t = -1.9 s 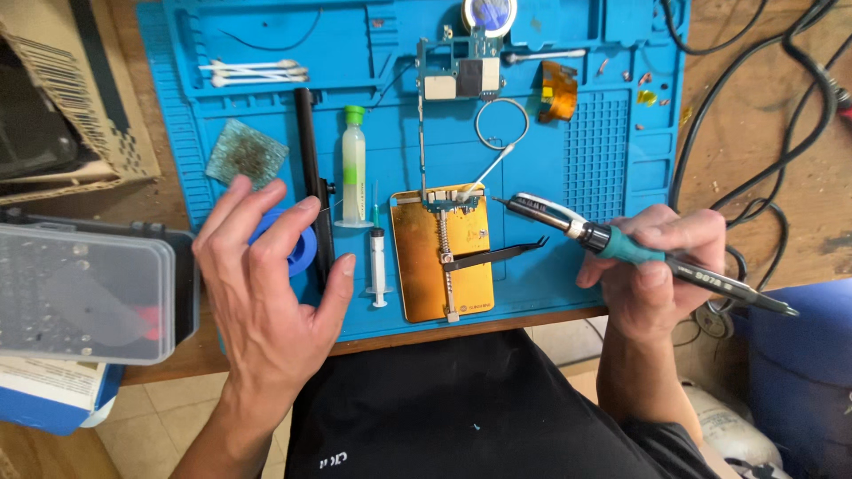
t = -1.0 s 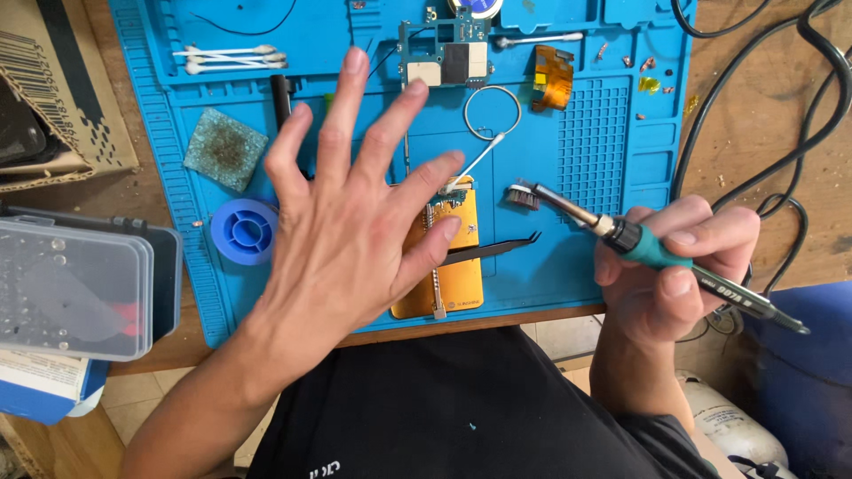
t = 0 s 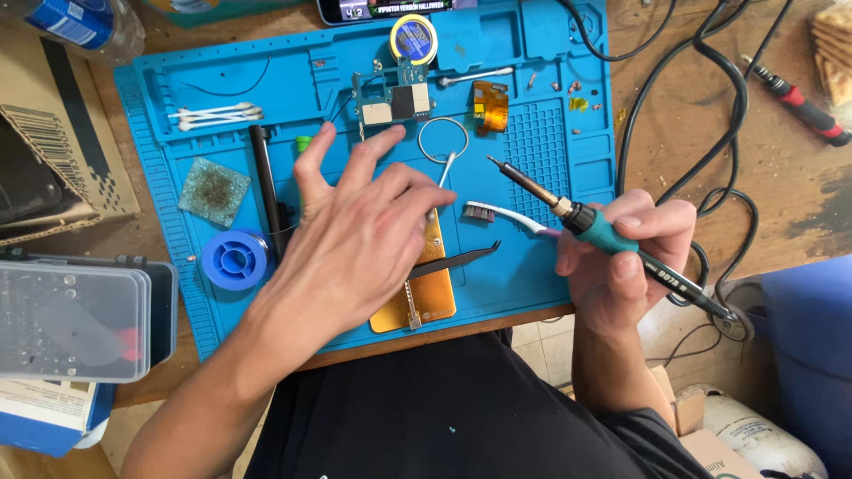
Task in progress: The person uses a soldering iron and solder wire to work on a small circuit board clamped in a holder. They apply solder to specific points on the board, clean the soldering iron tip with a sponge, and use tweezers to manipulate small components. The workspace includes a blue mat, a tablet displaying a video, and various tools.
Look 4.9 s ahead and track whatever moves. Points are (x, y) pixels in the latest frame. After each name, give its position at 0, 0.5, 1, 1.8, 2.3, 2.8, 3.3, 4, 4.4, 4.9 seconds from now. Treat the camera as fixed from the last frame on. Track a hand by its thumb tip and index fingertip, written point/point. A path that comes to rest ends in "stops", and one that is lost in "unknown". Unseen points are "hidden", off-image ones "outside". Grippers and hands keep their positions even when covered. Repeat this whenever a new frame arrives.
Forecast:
soldering iron with teal grip: (596, 230) (602, 232) (585, 229) (518, 263) (506, 265) (503, 263) (499, 262) stops
white cotton swab: (446, 172) (440, 151) (254, 240) (284, 286) (294, 262) (314, 254) (328, 261) (335, 265) stops
left hand: (408, 220)/(445, 205) (376, 237)/(441, 179) (254, 267)/(240, 272) (283, 289)/(165, 186) (306, 275)/(279, 263) (314, 274)/(305, 267) (329, 280)/(320, 273) (336, 281)/(327, 274) (341, 280)/(329, 272) (345, 279)/(323, 266)
right hand: (624, 256)/(625, 234) (635, 258)/(632, 233) (624, 243)/(611, 224) (533, 282)/(544, 267) (519, 284)/(532, 268) (516, 285)/(529, 266) (512, 284)/(525, 265) (511, 287)/(522, 267) stops

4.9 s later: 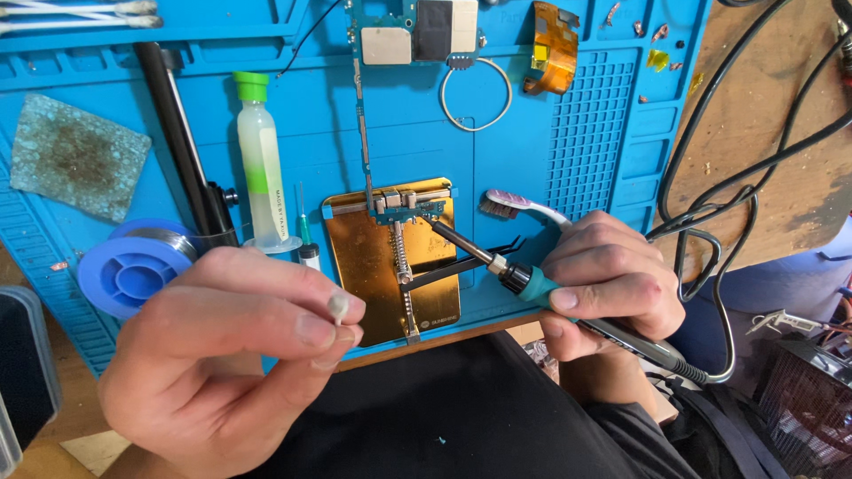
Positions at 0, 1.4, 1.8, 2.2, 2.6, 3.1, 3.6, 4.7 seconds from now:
soldering iron with teal grip: (532, 285) (588, 292) (560, 306) (526, 319) (578, 334) (642, 333) (642, 332) (547, 296)
white cotton swab: (338, 311) (274, 400) (271, 385) (267, 370) (267, 370) hidden hidden hidden
blue solder wire spool: (134, 274) (134, 274) (134, 274) (134, 274) (177, 321) (355, 349) (371, 346) (270, 337)
left hand: (345, 335)/(311, 322) (252, 351)/(270, 375) (248, 414)/(260, 372) (167, 324)/(173, 247) (187, 328)/(180, 282) (398, 331)/(415, 294) (422, 367)/(433, 310) (328, 331)/(297, 294)
right hand: (548, 323)/(563, 300) (611, 328)/(625, 300) (564, 342)/(598, 320) (548, 355)/(572, 322) (615, 372)/(617, 330) (679, 364)/(682, 326) (675, 364)/(682, 327) (553, 328)/(578, 313)

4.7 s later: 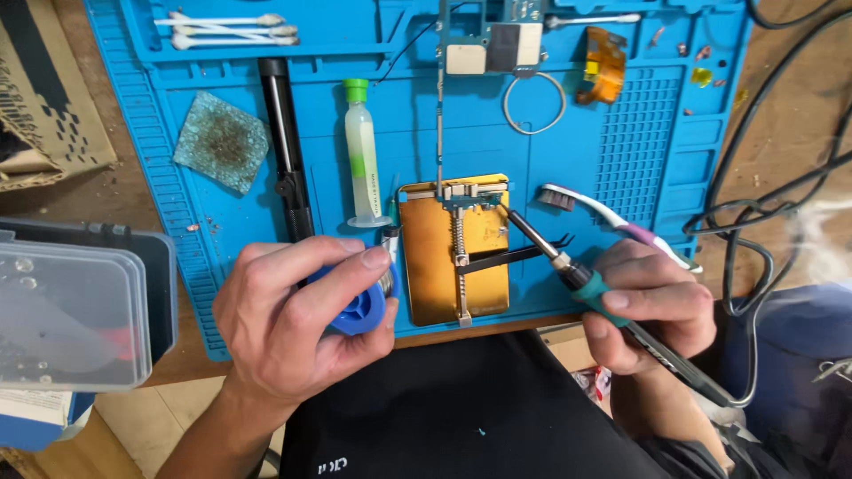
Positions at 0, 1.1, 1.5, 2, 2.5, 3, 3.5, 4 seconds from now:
soldering iron with teal grip: (588, 287) (572, 288) stops
blue solder wire spool: (349, 295) (362, 281) (361, 279) (354, 280) (353, 278) (353, 278) (354, 278) (361, 276)
left hand: (396, 294)/(376, 257) (391, 275)/(385, 251) stops
right hand: (594, 319)/(619, 302) (577, 316)/(601, 300) (581, 320)/(610, 303) (571, 318)/(598, 301) (582, 320)/(608, 302) stops

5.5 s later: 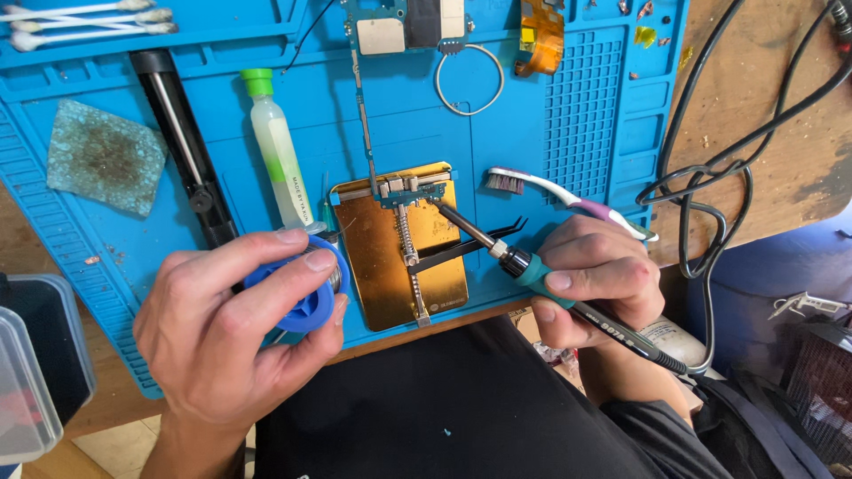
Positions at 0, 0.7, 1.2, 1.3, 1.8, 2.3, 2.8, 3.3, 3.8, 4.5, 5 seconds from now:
soldering iron with teal grip: (531, 273) (526, 274) (524, 273) (522, 274) (533, 273) (525, 273) (530, 273) (530, 273) (534, 273) (549, 279) (590, 277)
blue solder wire spool: (301, 290) (301, 290) (301, 290) (301, 289) (302, 288) (303, 288) (303, 288) (303, 289) (302, 289) (305, 295) (166, 388)
left hand: (337, 282)/(321, 262) (336, 278)/(322, 263) (335, 277)/(324, 262) (335, 277)/(324, 262) (334, 272)/(326, 261) (333, 271)/(328, 257) (335, 271)/(329, 258) (335, 269)/(329, 260) (336, 271)/(331, 259) (337, 280)/(331, 268) (225, 355)/(166, 383)
right hand: (539, 301)/(562, 281) (534, 305)/(557, 284) (531, 302)/(557, 280) (531, 302)/(554, 280) (537, 303)/(565, 283) (531, 302)/(554, 280) (535, 302)/(561, 281) (537, 304)/(561, 282) (541, 301)/(566, 283) (564, 311)/(584, 289) (623, 330)/(600, 297)

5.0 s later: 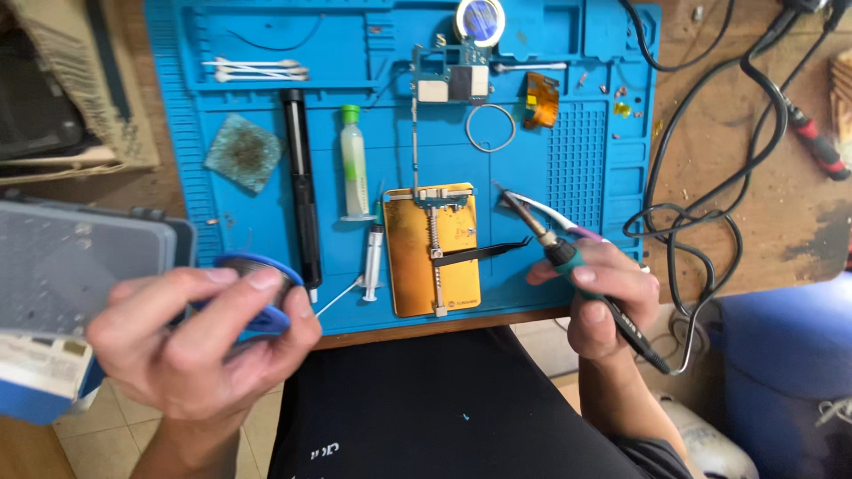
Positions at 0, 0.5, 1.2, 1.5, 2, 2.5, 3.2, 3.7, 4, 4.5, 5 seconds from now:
soldering iron with teal grip: (570, 263) (613, 260) (669, 253) (665, 255) (687, 260) (751, 261) (682, 248) (689, 249) (711, 260) (739, 267) (750, 266)
blue solder wire spool: (253, 295) (290, 295) (274, 261) (271, 253) (266, 241) stops
black curved tweezers: (479, 253) (479, 253) (479, 253) (479, 253) (479, 253) (479, 253) (479, 253) (492, 248) (517, 232) (572, 62) (573, 72)
left hand: (296, 280)/(260, 282) (324, 269)/(323, 259) (294, 244)/(291, 242) (342, 245)/(344, 247) (302, 280)/(261, 236) (476, 268)/(486, 261) (515, 338)/(511, 341) (491, 259)/(484, 245) (531, 236)/(527, 227) (589, 57)/(577, 61) (603, 59)/(582, 60)
right hand: (596, 305)/(578, 281) (603, 313)/(609, 289) (658, 315)/(664, 275) (663, 321)/(649, 283) (642, 311)/(657, 285) (696, 283)/(713, 281) (668, 297)/(653, 267) (674, 289)/(652, 269) (689, 294)/(681, 282) (712, 299)/(716, 292) (726, 299)/(726, 291)

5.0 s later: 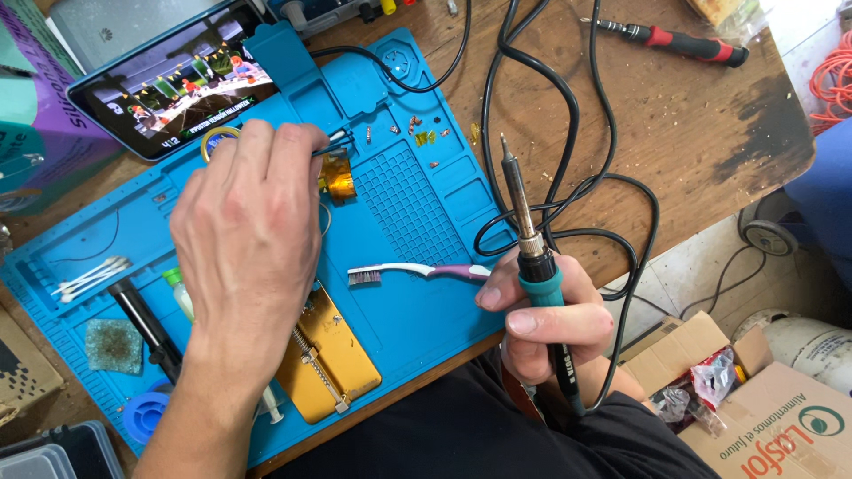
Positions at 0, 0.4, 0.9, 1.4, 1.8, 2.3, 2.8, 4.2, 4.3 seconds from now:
soldering iron with teal grip: (542, 286) (540, 287) (542, 287) (540, 288) (539, 287) (542, 287) (518, 255) (422, 377) (424, 375)
black curved tweezers: (328, 149) (344, 152) (346, 150) (353, 150) (352, 149) (345, 150) (358, 318) (319, 351) (318, 351)
small copper-colored piece: (367, 134) (367, 134) (367, 134) (367, 134) (367, 134) (367, 137) hidden (374, 356) (374, 355)
left hand: (321, 140)/(308, 148) (313, 153)/(324, 153) (318, 143)/(321, 154) (328, 141)/(327, 166) (326, 140)/(325, 167) (331, 141)/(323, 158) (338, 342)/(352, 325) (349, 363)/(350, 361) (349, 364)/(349, 362)
right hand: (525, 336)/(524, 325) (520, 333)/(522, 326) (522, 333)/(523, 324) (522, 334)/(522, 328) (522, 334)/(521, 327) (524, 332)/(525, 326) (473, 322)/(506, 296) (370, 377)/(389, 423) (367, 372)/(393, 419)

